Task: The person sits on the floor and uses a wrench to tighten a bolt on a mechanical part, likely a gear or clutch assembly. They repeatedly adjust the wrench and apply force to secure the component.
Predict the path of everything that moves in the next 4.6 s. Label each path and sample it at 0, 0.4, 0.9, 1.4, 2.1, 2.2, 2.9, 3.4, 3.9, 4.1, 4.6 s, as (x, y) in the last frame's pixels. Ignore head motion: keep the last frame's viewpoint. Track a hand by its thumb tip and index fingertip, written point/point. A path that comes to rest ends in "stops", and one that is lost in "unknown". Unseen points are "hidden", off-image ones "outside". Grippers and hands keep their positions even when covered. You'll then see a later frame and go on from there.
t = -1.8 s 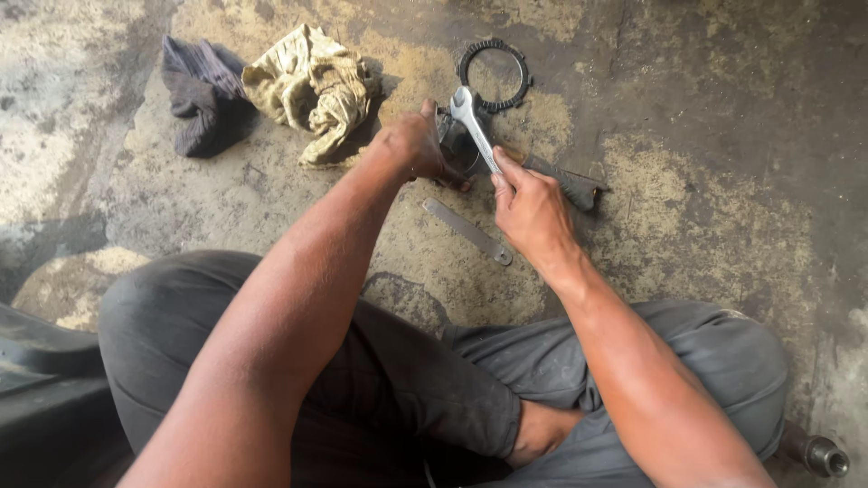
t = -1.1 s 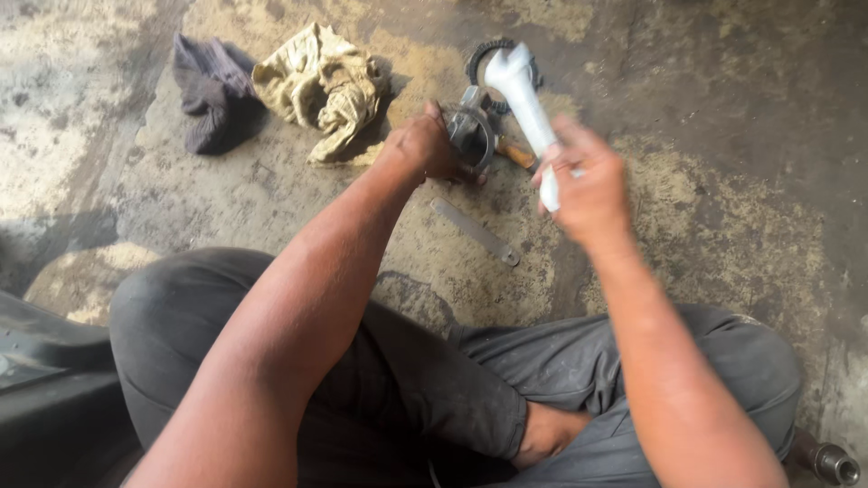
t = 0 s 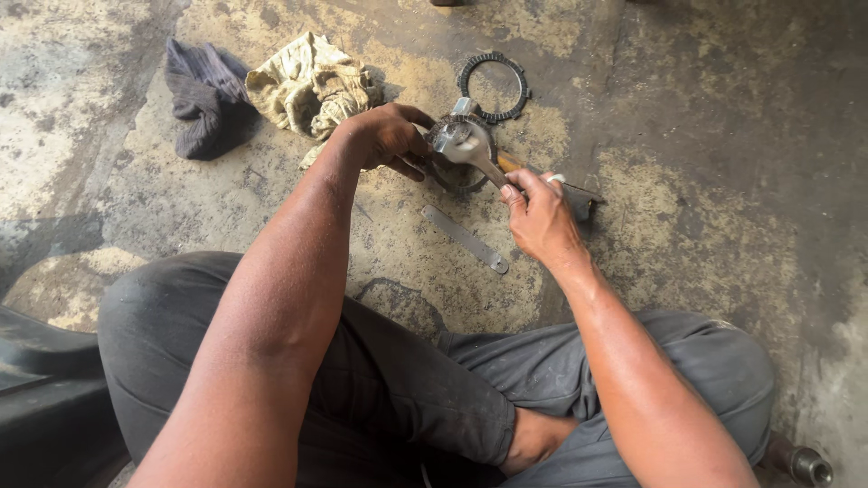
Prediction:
silver open-ended wrench: (494, 171) (568, 186) (628, 114) (526, 133) (497, 138) (493, 144) (489, 141) (504, 125) (498, 132) (506, 119) (476, 137)
dark toothed clutch ring: (458, 155) (460, 142) (464, 137) (456, 139) (463, 150) (462, 150) (465, 152) (470, 152) (463, 150) stops
left hand: (429, 149)/(434, 128) (418, 98)/(421, 129) (421, 119)/(415, 110) (430, 133)/(423, 134) (436, 141)/(431, 132) (437, 142)/(434, 134) (444, 125)/(444, 135) (441, 127)/(442, 138) stops
right hand: (503, 185)/(505, 180) (579, 210)/(570, 199) (620, 159)/(617, 132) (532, 152)/(523, 143) (512, 173)/(512, 154) (507, 174)/(508, 154) (504, 172)/(504, 153) (511, 161)/(516, 136) (504, 171)/(516, 142) (511, 155)/(517, 125) (491, 170)/(494, 132)

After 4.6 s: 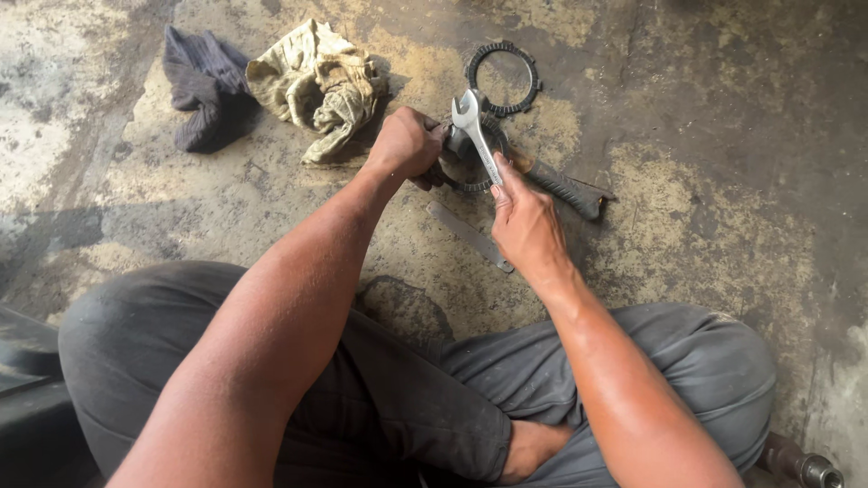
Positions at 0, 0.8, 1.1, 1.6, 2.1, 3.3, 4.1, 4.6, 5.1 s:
silver open-ended wrench: (486, 152) (532, 116) (502, 151) (503, 146) (533, 115) (489, 153) (511, 126) (506, 142) (527, 116)
right hand: (502, 189)/(507, 147) (528, 165)/(544, 119) (505, 185)/(514, 139) (518, 180)/(530, 143) (538, 163)/(550, 126) (505, 189)/(510, 156) (516, 177)/(529, 138) (518, 175)/(528, 139) (530, 169)/(547, 130)

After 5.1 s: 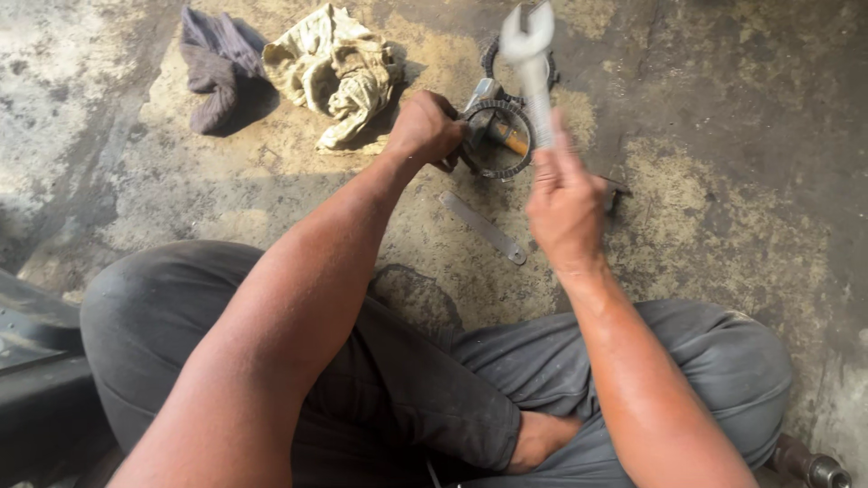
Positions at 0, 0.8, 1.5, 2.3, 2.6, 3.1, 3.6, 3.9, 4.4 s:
silver open-ended wrench: (538, 103) (501, 140) (509, 136) (529, 105) (501, 137) (528, 99) (496, 136) (495, 131) (534, 104)
left hand: (464, 126)/(457, 133) (455, 127)/(449, 134) (460, 126)/(450, 135) (458, 124)/(447, 127) (471, 119)/(444, 111) (465, 125)/(454, 117) (470, 124)/(458, 113) (472, 124)/(460, 111) (473, 126)/(451, 95)
right hand: (540, 157)/(558, 117) (518, 173)/(523, 141) (520, 173)/(528, 138) (531, 158)/(546, 120) (510, 177)/(516, 141) (532, 155)/(548, 110) (510, 173)/(515, 131) (513, 178)/(520, 135) (536, 151)/(547, 107)

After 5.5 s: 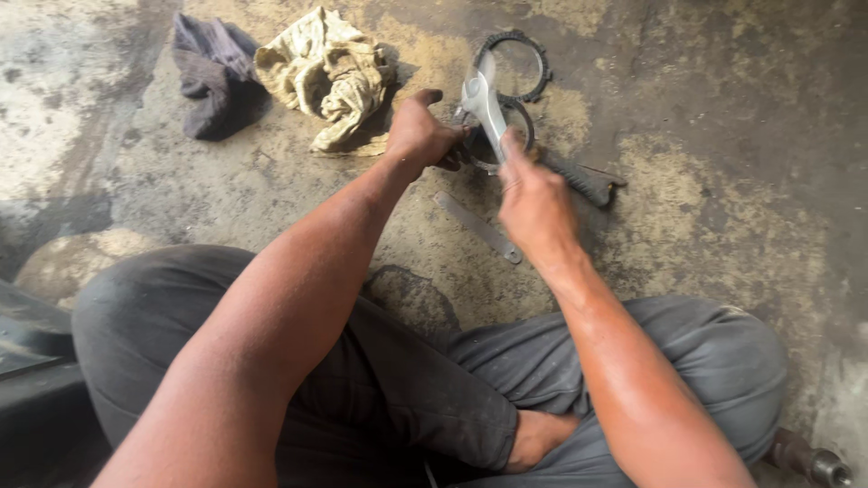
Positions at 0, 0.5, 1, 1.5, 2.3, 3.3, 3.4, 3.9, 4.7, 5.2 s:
silver open-ended wrench: (496, 133) (520, 104) (494, 134) (530, 93) (516, 134) (502, 131) (504, 128) (535, 90) (531, 94) (496, 131)
left hand: (471, 129)/(442, 95) (465, 127)/(442, 91) (471, 127)/(439, 89) (468, 123)/(439, 88) (473, 127)/(450, 96) (470, 130)/(458, 108) stops
right hand: (510, 176)/(516, 140) (517, 148)/(528, 103) (516, 174)/(518, 139) (526, 138)/(541, 98) (529, 169)/(533, 136) (512, 159)/(514, 120) (520, 167)/(526, 130) (542, 142)/(555, 96) (534, 150)/(547, 106) (512, 164)/(517, 125)

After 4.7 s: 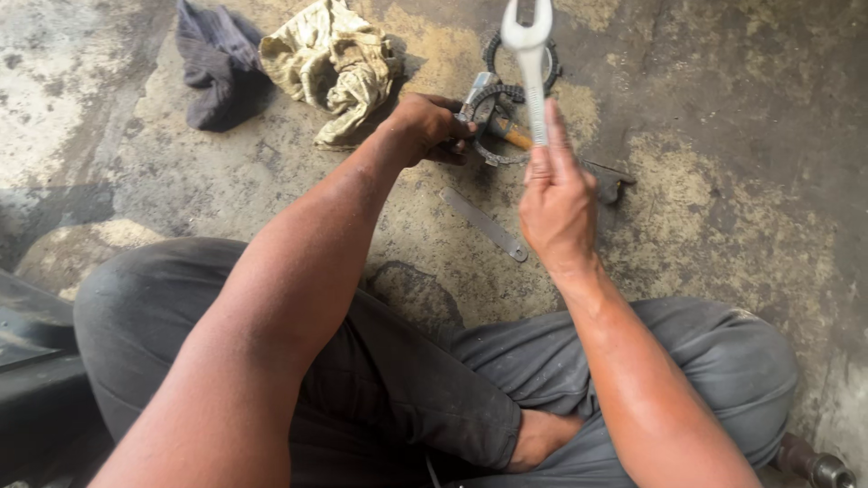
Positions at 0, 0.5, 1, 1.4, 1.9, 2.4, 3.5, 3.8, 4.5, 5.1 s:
silver open-ended wrench: (536, 98) (499, 133) (544, 87) (520, 98) (505, 134) (516, 100) (508, 128) (506, 134) (533, 89) (515, 116)
left hand: (470, 126)/(462, 112) (471, 129)/(463, 113) (471, 126)/(461, 108) (469, 125)/(467, 131) (470, 124)/(466, 129) (475, 122)/(471, 136) (471, 123)/(473, 129) (473, 123)/(473, 127) (475, 124)/(473, 134) (470, 129)/(469, 135)
right hand: (538, 153)/(552, 110) (516, 166)/(521, 127) (530, 138)/(547, 95) (527, 149)/(542, 109) (516, 166)/(523, 130) (523, 156)/(534, 115) (520, 155)/(527, 118) (520, 166)/(526, 135) (530, 138)/(544, 97) (524, 151)/(537, 111)

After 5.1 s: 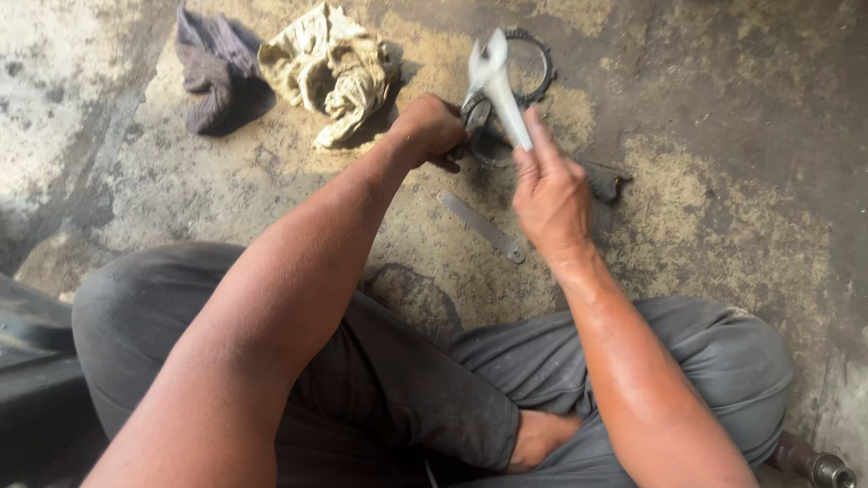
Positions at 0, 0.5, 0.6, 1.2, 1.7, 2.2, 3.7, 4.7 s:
silver open-ended wrench: (511, 115) (493, 132) (500, 128) (507, 129) (566, 166) stops
dark toothed clutch ring: (498, 129) (496, 126) (496, 130) (491, 132) (469, 85) (476, 122) (451, 117) (458, 114)
flat metal blade strip: (481, 226) (481, 226) (481, 226) (481, 226) (481, 226) hidden (506, 102) (499, 81)
left hand: (466, 129)/(465, 135) (466, 131)/(463, 140) (464, 128)/(466, 136) (467, 136)/(465, 140) (444, 125)/(440, 121) (452, 76)/(452, 85) (441, 73)/(425, 77) (451, 70)/(434, 76)
right hand: (520, 151)/(533, 110) (510, 170)/(513, 131) (517, 162)/(523, 128) (529, 157)/(535, 127) (481, 224)/(492, 200) (485, 244)/(485, 203) (514, 113)/(512, 116) (503, 116)/(495, 111)

